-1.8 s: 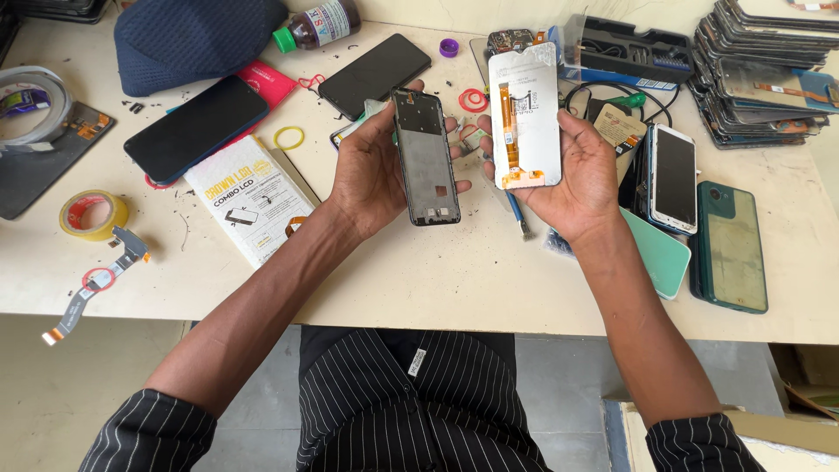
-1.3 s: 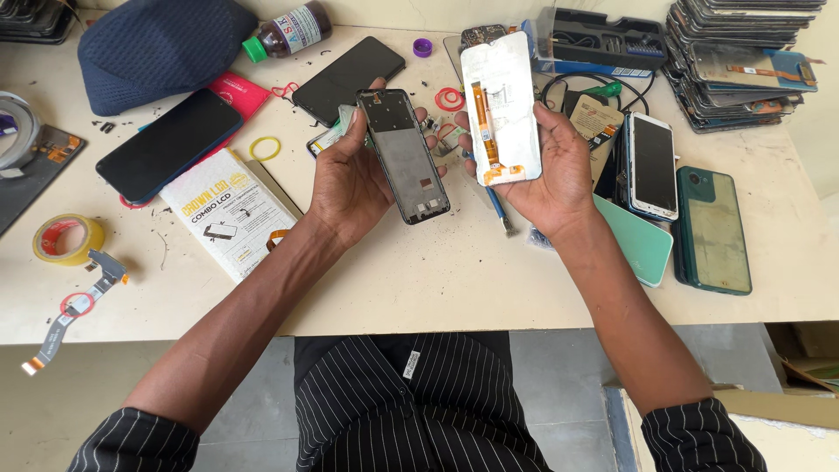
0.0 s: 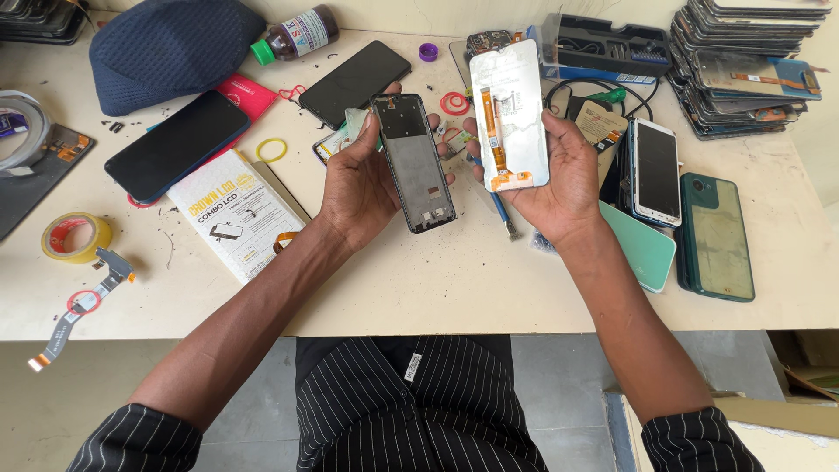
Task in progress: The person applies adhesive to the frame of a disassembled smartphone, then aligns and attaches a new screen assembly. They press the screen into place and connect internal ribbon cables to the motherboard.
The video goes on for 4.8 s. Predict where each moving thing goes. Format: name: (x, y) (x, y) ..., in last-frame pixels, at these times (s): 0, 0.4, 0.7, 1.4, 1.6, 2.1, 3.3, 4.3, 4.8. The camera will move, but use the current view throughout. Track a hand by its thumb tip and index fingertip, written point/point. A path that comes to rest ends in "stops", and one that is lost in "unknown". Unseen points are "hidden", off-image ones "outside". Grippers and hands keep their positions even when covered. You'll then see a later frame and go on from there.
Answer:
black and grey phone frame: (414, 163) (415, 164) (415, 158) (401, 146) (401, 145) (413, 165) (428, 202) (419, 213) (425, 220)
phone screen assembly with orange ribbon cable: (510, 117) (511, 115) (519, 107) (501, 113) (502, 114) (506, 124) (522, 117) (491, 117) (435, 136)
left hand: (367, 113)/(396, 89) (370, 113)/(398, 87) (386, 124)/(386, 81) (362, 114)/(362, 73) (361, 111)/(363, 71) (366, 114)/(397, 92) (340, 111)/(462, 121) (359, 114)/(444, 131) (371, 120)/(455, 139)
right hand: (549, 115)/(496, 100) (551, 114)/(499, 99) (544, 115)/(522, 86) (516, 134)/(506, 97) (521, 132)/(508, 94) (531, 124)/(508, 107) (551, 117)/(525, 107) (520, 131)/(496, 101) (464, 179)/(459, 124)

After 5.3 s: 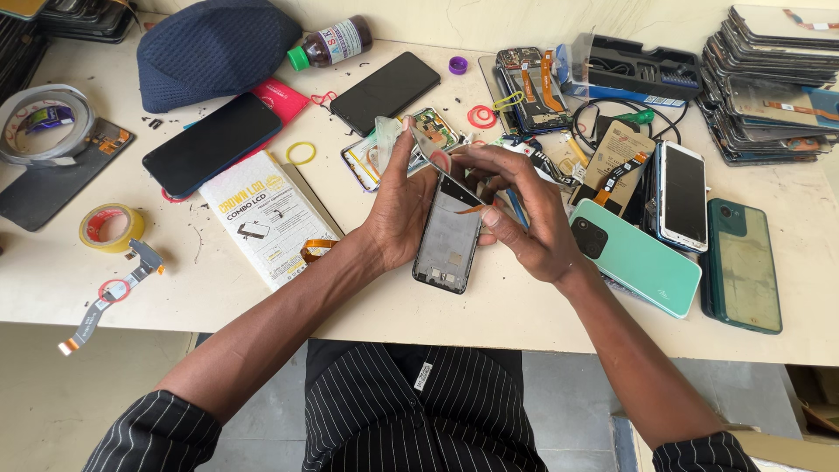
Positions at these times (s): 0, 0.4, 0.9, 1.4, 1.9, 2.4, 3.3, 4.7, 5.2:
black and grey phone frame: (450, 231) (451, 230) (453, 237) (452, 242) (455, 239) (458, 230) (456, 218) (416, 156) (424, 159)
phone screen assembly with orange ribbon cable: (452, 173) (453, 171) (470, 165) (475, 158) (481, 143) (506, 121) (550, 117) (508, 149) (503, 145)
left hand: (403, 124)/(482, 157) (404, 127)/(477, 153) (412, 134)/(472, 164) (407, 127)/(480, 165) (412, 124)/(487, 162) (413, 128)/(489, 156) (431, 157)/(477, 138) (376, 114)/(379, 80) (400, 122)/(392, 80)
right hand: (484, 214)/(477, 152) (484, 208)/(475, 152) (473, 214)/(501, 145) (472, 211)/(514, 138) (470, 200)/(525, 129) (485, 180)/(550, 123) (549, 143)/(568, 100) (508, 184)/(526, 122) (502, 190)/(520, 126)

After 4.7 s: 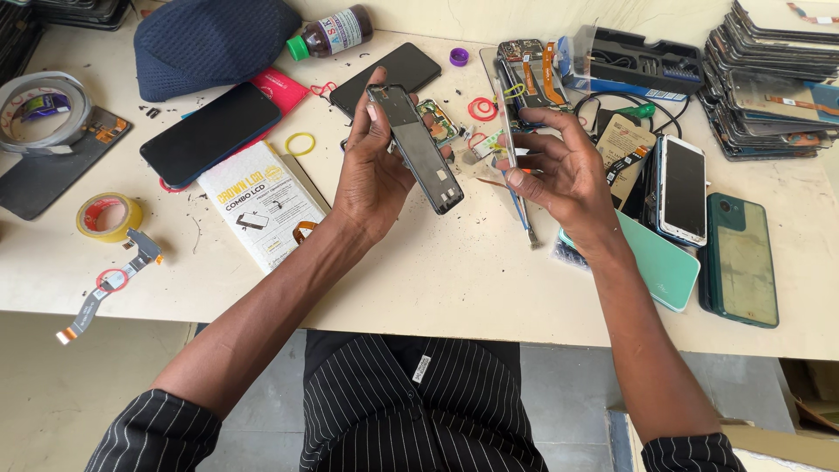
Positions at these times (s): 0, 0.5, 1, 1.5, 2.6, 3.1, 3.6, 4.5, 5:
black and grey phone frame: (416, 148) (424, 152) (451, 167) (459, 174) (464, 178) (462, 180) (460, 181) hidden hidden
phone screen assembly with orange ribbon cable: (509, 142) (503, 138) (497, 161) (488, 161) (469, 167) (466, 172) (463, 178) (471, 209) (471, 221)
left hand: (375, 106)/(378, 71) (400, 114)/(391, 71) (440, 136)/(427, 85) (454, 147)/(441, 96) (461, 158)/(444, 99) (459, 160)/(442, 99) (454, 149)/(446, 100) (467, 155)/(477, 160) (477, 169)/(488, 171)
right hand: (508, 178)/(527, 115) (503, 184)/(521, 118) (493, 195)/(508, 126) (483, 197)/(498, 131) (464, 211)/(484, 142) (460, 217)/(478, 148) (455, 216)/(464, 165) (495, 172)/(498, 160) (501, 170)/(498, 162)

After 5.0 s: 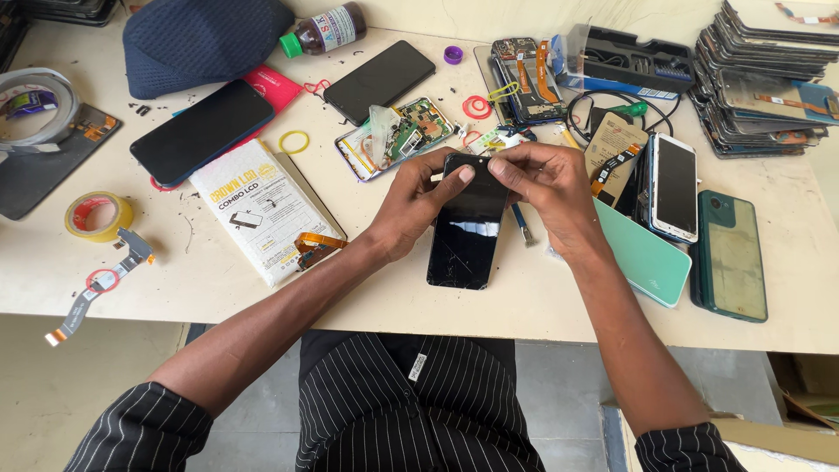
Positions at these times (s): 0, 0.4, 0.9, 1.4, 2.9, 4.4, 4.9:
phone screen assembly with orange ribbon cable: (467, 222) (469, 226) (481, 207) (487, 184) (484, 148) (468, 129) (469, 131)
left hand: (472, 170)/(483, 172) (472, 159)/(484, 178) (475, 190)/(477, 187) (471, 179)/(478, 157) (460, 185)/(460, 155) (453, 189)/(439, 124) (454, 192)/(442, 127)
right hand: (496, 172)/(493, 164) (491, 173)/(492, 164) (512, 153)/(511, 144) (503, 169)/(504, 158) (495, 165)/(496, 154) (475, 176)/(478, 167) (476, 171)/(484, 175)

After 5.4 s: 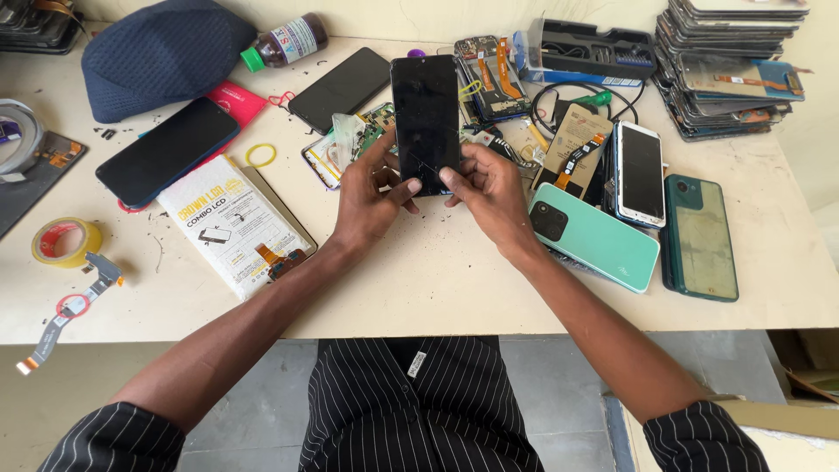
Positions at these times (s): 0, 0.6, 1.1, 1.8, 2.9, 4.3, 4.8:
phone screen assembly with orange ribbon cable: (426, 125) (422, 126) (426, 138) (429, 134) (429, 135) (438, 200) (428, 223)
left hand: (418, 188)/(401, 127) (428, 195)/(405, 139) (410, 185)/(413, 147) (428, 180)/(421, 147) (410, 163)/(410, 142) (416, 163)/(421, 176) (421, 164)/(419, 184)
right hand: (443, 173)/(444, 154) (435, 189)/(441, 165) (434, 201)/(440, 169) (432, 194)/(442, 160) (444, 182)/(440, 178) (462, 158)/(466, 174) (454, 163)/(446, 159)

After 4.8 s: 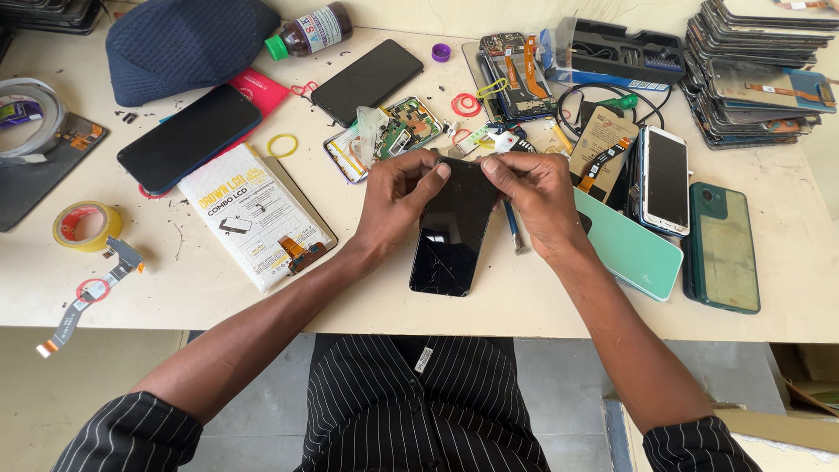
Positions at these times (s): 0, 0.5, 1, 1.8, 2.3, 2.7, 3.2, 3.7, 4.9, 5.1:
phone screen assembly with orange ribbon cable: (454, 226) (457, 233) (456, 238) (459, 225) (455, 205) (460, 189) (468, 175) (462, 166) (469, 141) (459, 135)
left hand: (450, 165)/(446, 185) (458, 180)/(457, 180) (455, 178)/(454, 185) (444, 165)/(446, 175) (434, 158)/(436, 161) (447, 172)/(443, 174) (455, 185)/(446, 144) (444, 175)/(436, 139) (462, 203)/(450, 147) (457, 196)/(440, 143)
right hand: (484, 166)/(475, 161) (475, 178)/(475, 169) (471, 180)/(472, 176) (482, 172)/(480, 165) (474, 180)/(476, 175) (487, 163)/(483, 159) (482, 174)/(482, 154) (477, 182)/(476, 174) (483, 177)/(489, 156) (474, 176)/(474, 170)

